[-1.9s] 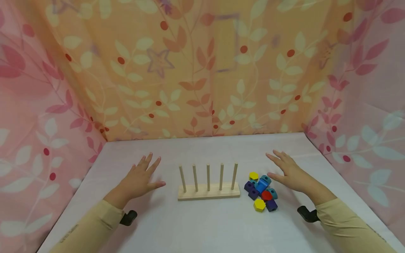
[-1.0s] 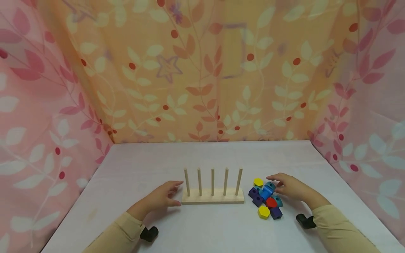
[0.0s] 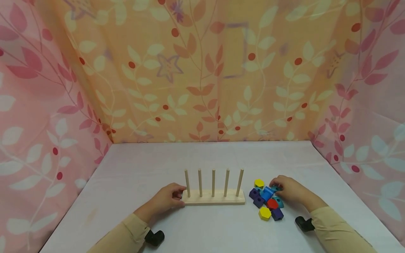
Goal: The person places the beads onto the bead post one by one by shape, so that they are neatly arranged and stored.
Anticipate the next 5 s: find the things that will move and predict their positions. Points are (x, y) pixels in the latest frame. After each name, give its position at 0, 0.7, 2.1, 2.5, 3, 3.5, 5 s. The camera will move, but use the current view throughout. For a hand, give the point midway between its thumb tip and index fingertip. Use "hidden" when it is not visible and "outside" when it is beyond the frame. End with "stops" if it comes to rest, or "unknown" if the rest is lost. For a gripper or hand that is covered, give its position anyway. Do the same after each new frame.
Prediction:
teal rectangular bead: (274, 188) (274, 175) (214, 158) (199, 161) (187, 165) (185, 167) (188, 188)
right hand: (272, 193) (271, 177) (215, 159) (199, 162) (187, 165) (186, 168) (189, 190)

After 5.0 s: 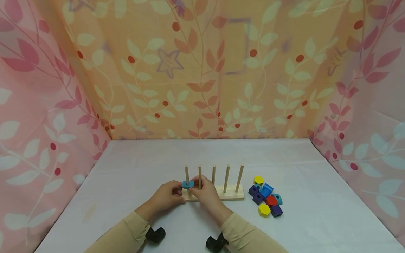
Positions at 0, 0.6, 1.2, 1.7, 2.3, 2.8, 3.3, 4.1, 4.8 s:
right hand: (189, 186) (191, 189) (192, 191) (192, 191) (192, 187) (194, 176) (198, 163) (257, 162) (277, 188)

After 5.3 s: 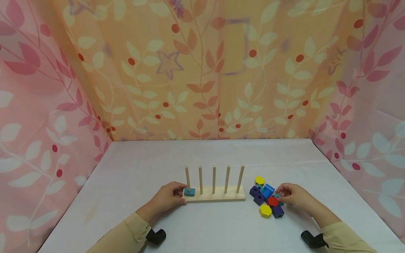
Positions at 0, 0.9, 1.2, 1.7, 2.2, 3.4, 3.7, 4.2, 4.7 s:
teal rectangular bead: (279, 199) (279, 199) (279, 198) (278, 178) (262, 157) (196, 163) (189, 164) (185, 166) (186, 166)
right hand: (277, 198) (277, 202) (276, 200) (275, 180) (262, 157) (198, 165) (191, 166) (186, 166) (188, 167)

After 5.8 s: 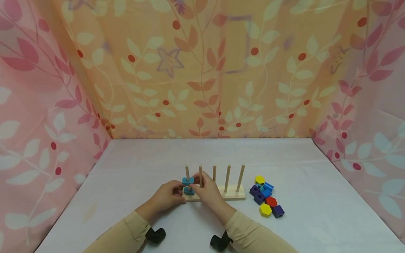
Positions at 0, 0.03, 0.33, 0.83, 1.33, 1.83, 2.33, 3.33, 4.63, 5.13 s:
right hand: (189, 182) (189, 183) (190, 187) (191, 189) (192, 189) (193, 187) (195, 185) (244, 180) (260, 190) (259, 191)

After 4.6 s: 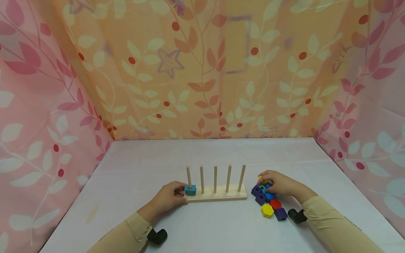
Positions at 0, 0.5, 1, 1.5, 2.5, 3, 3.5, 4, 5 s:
teal rectangular bead: (263, 188) (262, 188) (262, 188) (261, 186) (263, 190) (263, 184) (261, 173) (259, 178) (229, 153)
right hand: (262, 191) (261, 191) (260, 191) (260, 189) (262, 192) (263, 186) (261, 177) (258, 183) (228, 156)

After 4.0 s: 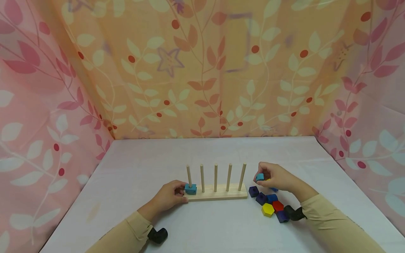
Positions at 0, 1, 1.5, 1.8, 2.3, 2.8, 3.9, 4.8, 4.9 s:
teal rectangular bead: (259, 177) (229, 152) (201, 158) (191, 160) (188, 161) (189, 163) (188, 174) (190, 184) (190, 185)
right hand: (258, 182) (228, 155) (201, 160) (191, 160) (188, 162) (189, 166) (189, 175) (192, 186) (192, 186)

